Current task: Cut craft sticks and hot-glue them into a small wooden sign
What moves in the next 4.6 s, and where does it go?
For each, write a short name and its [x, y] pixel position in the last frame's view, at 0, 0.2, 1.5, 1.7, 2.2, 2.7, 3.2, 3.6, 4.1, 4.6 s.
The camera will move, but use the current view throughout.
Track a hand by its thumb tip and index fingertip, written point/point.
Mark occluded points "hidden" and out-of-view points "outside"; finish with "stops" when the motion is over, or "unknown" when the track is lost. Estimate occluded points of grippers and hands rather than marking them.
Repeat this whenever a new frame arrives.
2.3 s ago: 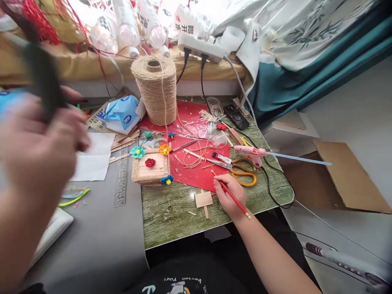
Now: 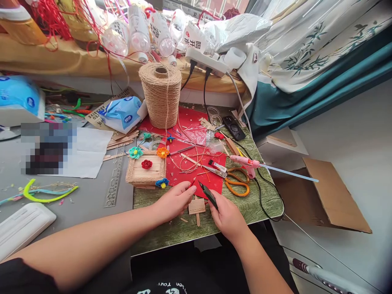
dark green utility knife: [209, 196] [206, 196] [213, 193] [208, 196] [209, 198] [210, 197] [213, 195] [208, 199] [209, 199] [216, 191]
right hand: [211, 203]/[205, 192] [209, 202]/[207, 199] [213, 199]/[214, 196] [209, 203]/[210, 200] [209, 203]/[211, 202] [210, 203]/[212, 201] [214, 201]/[215, 199] [208, 204]/[210, 204] [209, 204]/[210, 203] [216, 198]/[218, 197]

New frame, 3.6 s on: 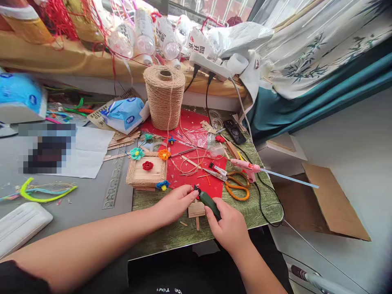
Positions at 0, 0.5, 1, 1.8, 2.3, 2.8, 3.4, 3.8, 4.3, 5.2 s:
dark green utility knife: [209, 203] [210, 203] [217, 195] [210, 204] [211, 203] [222, 195] [210, 202] stops
left hand: [201, 192]/[193, 201] [202, 192]/[192, 202] [202, 190]/[187, 205] [204, 195]/[189, 206] [207, 193]/[187, 207] [206, 191]/[185, 206] [199, 193]/[194, 201] [201, 192]/[193, 202] [202, 190]/[191, 202] [198, 190]/[195, 200]
right hand: [209, 208]/[210, 207] [210, 208]/[211, 206] [217, 202]/[218, 200] [210, 209]/[210, 204] [211, 209]/[213, 201] [221, 202]/[222, 197] [210, 208]/[210, 206] stops

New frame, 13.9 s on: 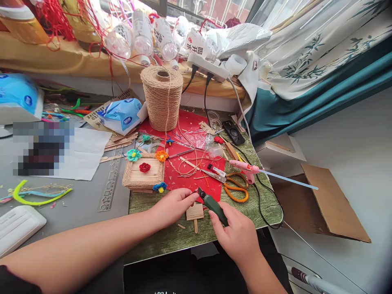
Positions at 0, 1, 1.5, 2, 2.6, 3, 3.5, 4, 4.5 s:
left hand: [201, 195]/[192, 206] [198, 194]/[198, 202] [199, 194]/[199, 205] [196, 193]/[198, 202] [197, 195]/[198, 202] [196, 194]/[195, 203] [196, 196]/[198, 202] [197, 197]/[197, 201] [197, 197]/[194, 202]

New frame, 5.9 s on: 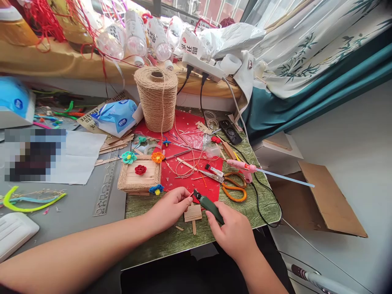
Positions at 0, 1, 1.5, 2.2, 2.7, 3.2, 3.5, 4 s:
dark green utility knife: [209, 207] [211, 203] [214, 202] [213, 202] [214, 202] [215, 200] [212, 201] [208, 204]

